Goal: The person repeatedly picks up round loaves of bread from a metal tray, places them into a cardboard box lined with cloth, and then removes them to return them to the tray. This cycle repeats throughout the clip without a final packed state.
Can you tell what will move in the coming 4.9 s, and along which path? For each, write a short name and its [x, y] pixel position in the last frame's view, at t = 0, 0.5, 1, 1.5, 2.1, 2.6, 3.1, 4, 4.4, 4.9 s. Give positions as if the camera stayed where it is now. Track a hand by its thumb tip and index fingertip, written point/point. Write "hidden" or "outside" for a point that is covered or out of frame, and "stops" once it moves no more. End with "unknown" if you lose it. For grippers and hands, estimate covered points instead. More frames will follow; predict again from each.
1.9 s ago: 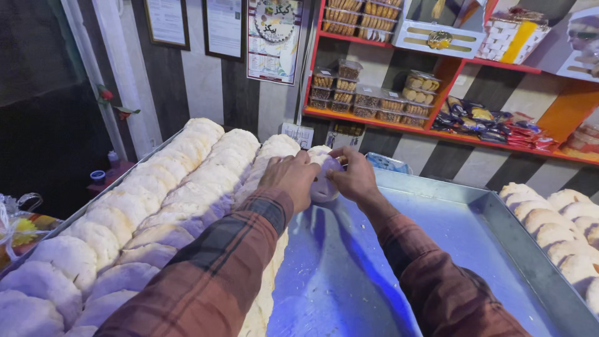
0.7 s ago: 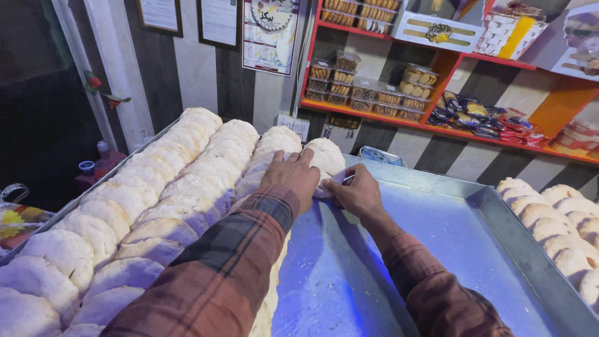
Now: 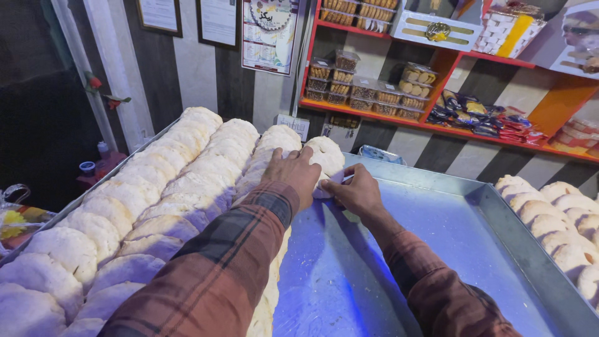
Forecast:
left hand: [306, 188]/[311, 177] [308, 189]/[316, 177] [314, 192]/[318, 182] [350, 209]/[356, 195] [428, 315]/[423, 289] outside outside unknown
right hand: [321, 185]/[340, 178] [319, 184]/[340, 175] [334, 174]/[355, 179] [359, 202]/[371, 196] [439, 311]/[425, 281] outside unknown

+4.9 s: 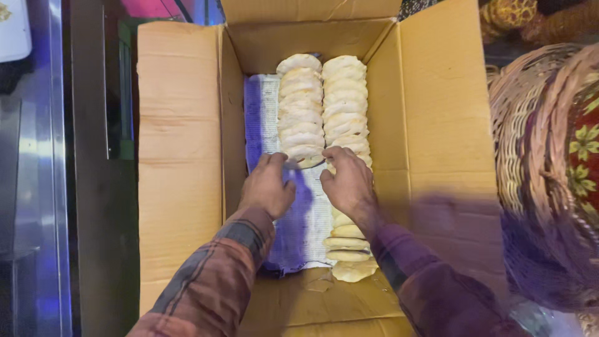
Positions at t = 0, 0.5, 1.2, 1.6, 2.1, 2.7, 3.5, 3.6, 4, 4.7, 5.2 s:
round white flatbread with almond: [305, 159] [305, 162] [299, 164] [306, 169] [311, 184] [318, 200] [328, 244] [335, 260] outside outside hidden
left hand: [290, 183]/[286, 161] [293, 168]/[290, 152] [289, 169]/[288, 161] [301, 177]/[291, 168] [307, 189]/[288, 170] [317, 210]/[294, 176] [319, 265]/[290, 195] [323, 281]/[290, 201] outside/[264, 259] outside unknown
right hand: [327, 172]/[324, 156] [318, 163]/[316, 144] [307, 167]/[305, 157] [319, 167]/[319, 161] [329, 176]/[336, 168] [327, 198]/[331, 168] [356, 257]/[351, 193] [369, 277]/[363, 202] outside/[399, 274] outside unknown

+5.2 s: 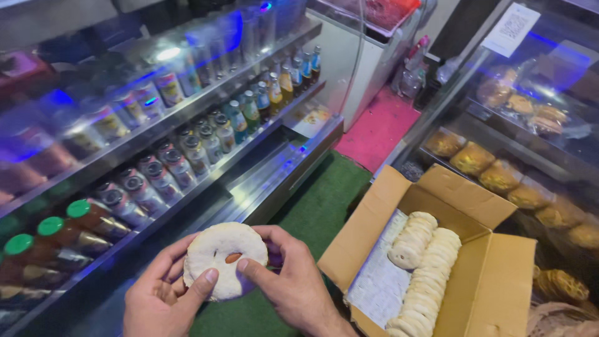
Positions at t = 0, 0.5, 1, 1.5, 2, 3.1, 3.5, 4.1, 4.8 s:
round white flatbread with almond: [226, 260] outside outside outside outside outside outside outside outside
left hand: [215, 275]/[200, 237] outside outside outside outside outside outside outside outside
right hand: [239, 265]/[238, 236] outside/[13, 248] outside outside outside outside outside outside outside

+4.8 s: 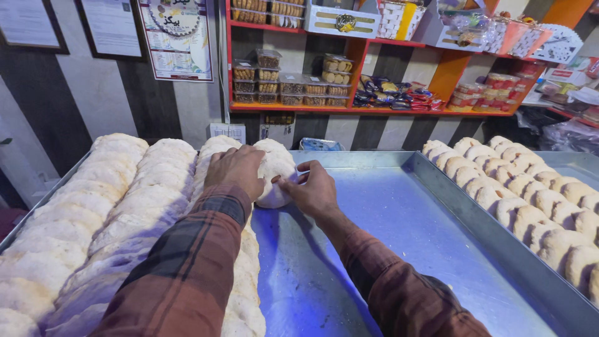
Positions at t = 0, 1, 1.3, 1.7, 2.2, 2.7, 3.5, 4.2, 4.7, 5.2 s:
left hand: [264, 179]/[265, 156] [269, 215]/[268, 195] [267, 214]/[268, 194] [269, 203]/[268, 188] [293, 201]/[279, 172] [270, 213]/[256, 188] [268, 212]/[252, 187] [272, 218]/[245, 192] [300, 224]/[293, 203] [383, 261]/[375, 242]
right hand: [281, 183]/[300, 171] [286, 195]/[290, 188] [294, 197]/[287, 185] [293, 211]/[279, 183] [302, 192]/[290, 166] [281, 191]/[280, 155] [280, 193]/[280, 157] [281, 194]/[288, 165] [306, 198]/[303, 182] [372, 214]/[359, 217]

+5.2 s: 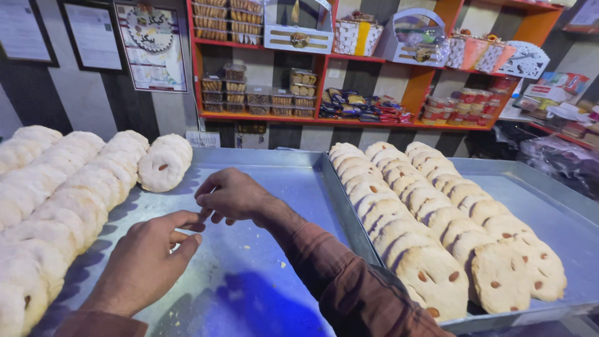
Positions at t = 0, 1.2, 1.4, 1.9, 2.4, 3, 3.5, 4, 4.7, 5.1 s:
left hand: [197, 240]/[205, 226] outside outside outside unknown
right hand: [202, 201]/[197, 204] outside outside unknown

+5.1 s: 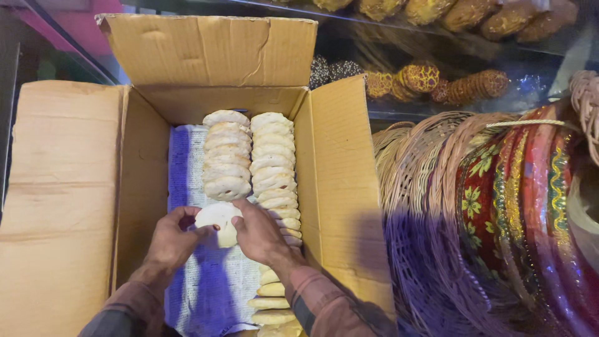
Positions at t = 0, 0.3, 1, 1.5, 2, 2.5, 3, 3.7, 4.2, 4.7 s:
round white flatbread with almond: [220, 225] [218, 228] [217, 235] [215, 241] [201, 242] [87, 330] hidden hidden hidden hidden
left hand: [218, 231]/[209, 215] [218, 233]/[202, 213] [214, 242]/[200, 215] [215, 255]/[200, 217] [191, 265]/[168, 221] outside unknown
right hand: [235, 216]/[232, 202] [235, 221]/[234, 214] [233, 233]/[226, 210] [230, 234]/[226, 214] [212, 248]/[209, 213] outside/[64, 311] unknown

